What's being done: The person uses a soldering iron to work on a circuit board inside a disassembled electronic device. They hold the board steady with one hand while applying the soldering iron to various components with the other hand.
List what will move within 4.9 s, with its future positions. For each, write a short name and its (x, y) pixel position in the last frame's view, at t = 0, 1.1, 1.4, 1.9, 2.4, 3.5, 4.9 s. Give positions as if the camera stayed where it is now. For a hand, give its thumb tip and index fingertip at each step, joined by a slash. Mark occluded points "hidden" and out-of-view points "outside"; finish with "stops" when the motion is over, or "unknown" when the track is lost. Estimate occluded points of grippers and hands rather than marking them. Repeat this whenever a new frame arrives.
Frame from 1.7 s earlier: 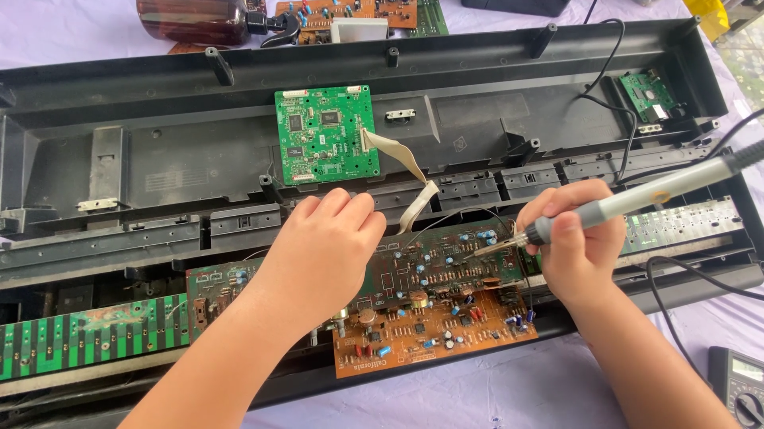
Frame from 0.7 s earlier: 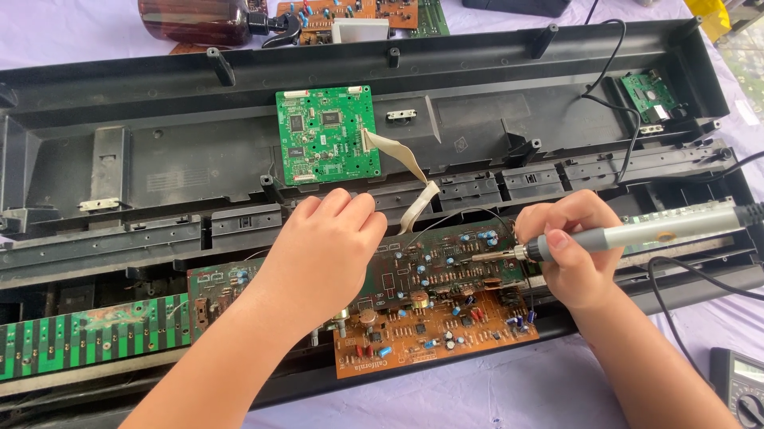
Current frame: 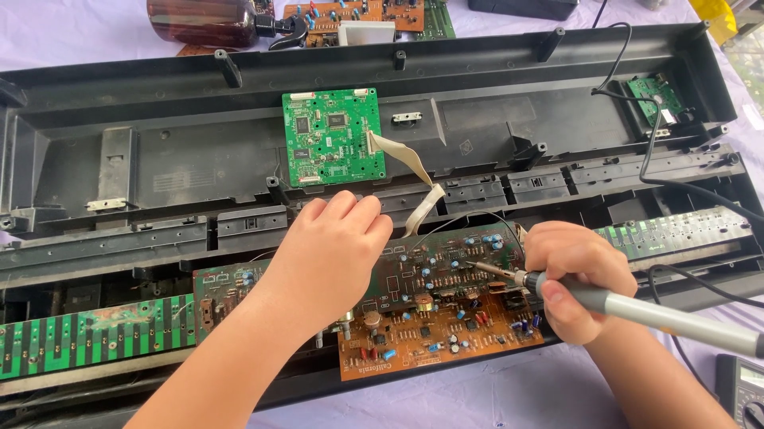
gray soldering iron: (618, 305) (603, 210) (626, 215) (599, 209) (607, 204) (628, 237) (632, 222)
right hand: (549, 279)/(554, 280) (560, 205)/(549, 207) (582, 200)/(573, 207) (556, 201)/(546, 209) (563, 193)/(555, 204) (591, 230)/(572, 235) (585, 210)/(577, 231)

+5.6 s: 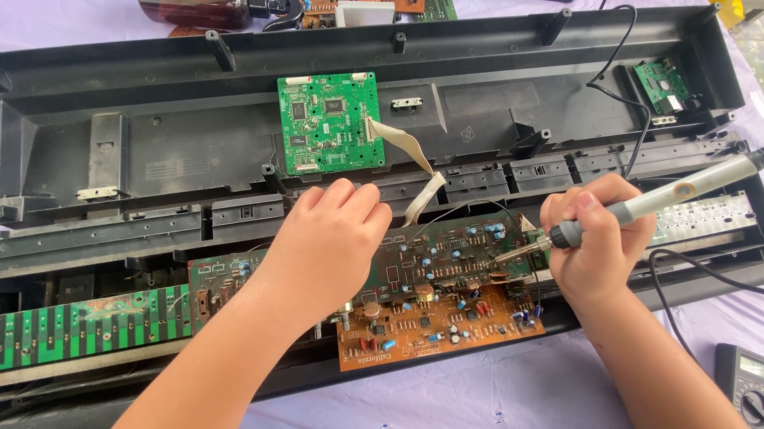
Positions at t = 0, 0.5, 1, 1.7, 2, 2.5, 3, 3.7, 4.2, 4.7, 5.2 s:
gray soldering iron: (635, 209) (631, 208) (636, 205) (614, 214) (618, 213) (611, 222) (610, 223) (607, 226) (600, 229) (596, 232) (592, 238)
right hand: (582, 198)/(573, 220) (578, 194)/(569, 218) (588, 194)/(581, 216) (563, 203)/(551, 225) (566, 202)/(555, 223) (558, 211)/(548, 228) (562, 215)/(546, 229) (561, 224)/(543, 229) (553, 235)/(533, 233) (544, 236)/(526, 235) (540, 244)/(520, 242)

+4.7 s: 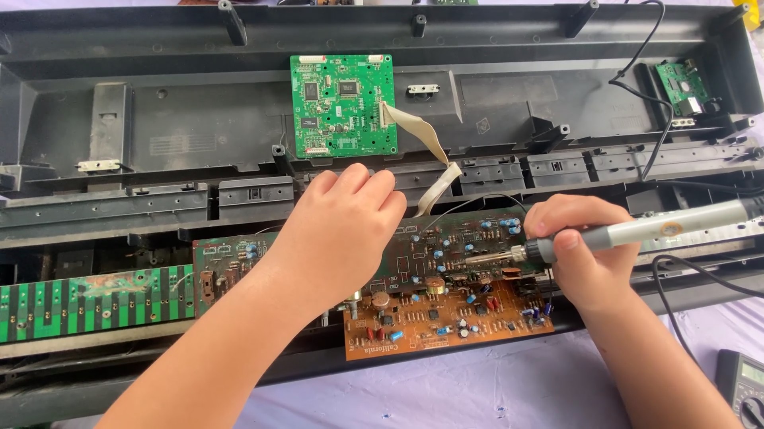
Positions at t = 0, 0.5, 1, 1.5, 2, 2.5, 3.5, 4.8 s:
gray soldering iron: (618, 234) (614, 239) (609, 242) (607, 245) (601, 241) (593, 242) (594, 233) (609, 231)
right hand: (564, 234)/(543, 232) (559, 242)/(536, 240) (555, 251)/(530, 242) (553, 256)/(528, 241) (544, 253)/(522, 241) (532, 256)/(514, 242) (541, 251)/(516, 236) (562, 239)/(530, 233)

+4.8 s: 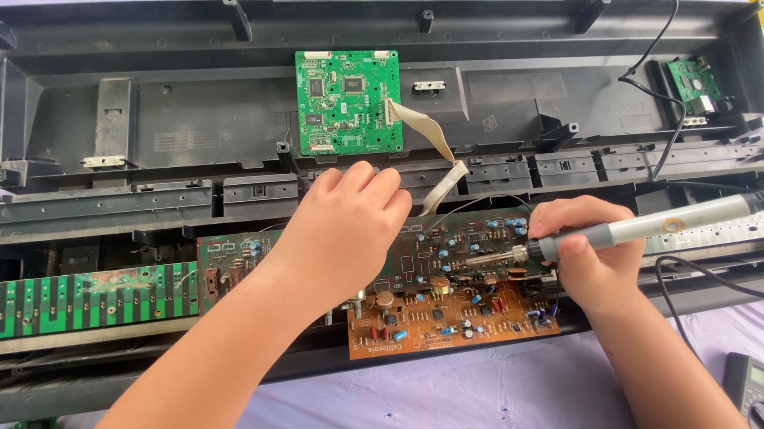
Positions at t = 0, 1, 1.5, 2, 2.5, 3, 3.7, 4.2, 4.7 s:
gray soldering iron: (620, 232) (627, 227) (632, 228) (639, 229) (639, 229) (645, 230) (645, 225) (653, 223) (647, 215)
right hand: (571, 240)/(537, 234) (571, 223)/(549, 231) (578, 225)/(555, 232) (586, 222)/(560, 232) (584, 221)/(560, 233) (595, 219)/(567, 232) (600, 215)/(567, 229) (609, 211)/(573, 226) (603, 207)/(569, 225)

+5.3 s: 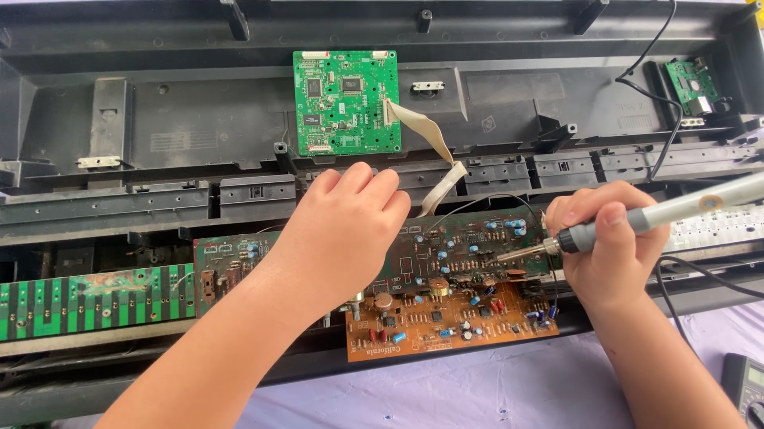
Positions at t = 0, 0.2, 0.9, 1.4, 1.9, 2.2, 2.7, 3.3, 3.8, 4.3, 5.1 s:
gray soldering iron: (652, 216) (650, 210) (659, 211) (663, 202) (663, 208) (669, 208) (668, 211) (673, 211) (673, 205) (681, 213) (693, 211)
right hand: (609, 205)/(574, 227) (605, 202)/(571, 224) (615, 198)/(579, 223) (616, 188)/(586, 220) (618, 194)/(583, 223) (624, 193)/(588, 223) (625, 196)/(588, 224) (633, 195)/(596, 222) (627, 189)/(598, 219) (640, 194)/(605, 224) (648, 191)/(617, 223)

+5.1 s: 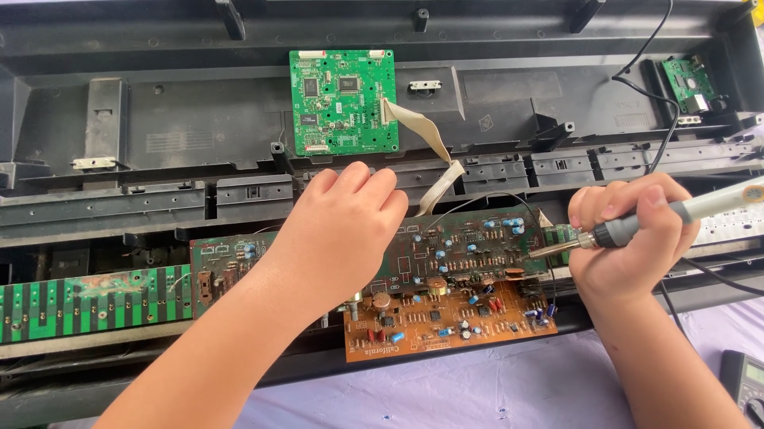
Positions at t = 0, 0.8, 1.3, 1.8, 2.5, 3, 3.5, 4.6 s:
gray soldering iron: (690, 210) (689, 198) (671, 196) (673, 193) (648, 197) (643, 212) (633, 225) (626, 299)
right hand: (646, 190)/(615, 222) (642, 181)/(617, 215) (625, 182)/(595, 219) (625, 178)/(598, 215) (606, 188)/(575, 222) (607, 211)/(564, 228) (589, 224)/(554, 233) (562, 296)/(541, 277)

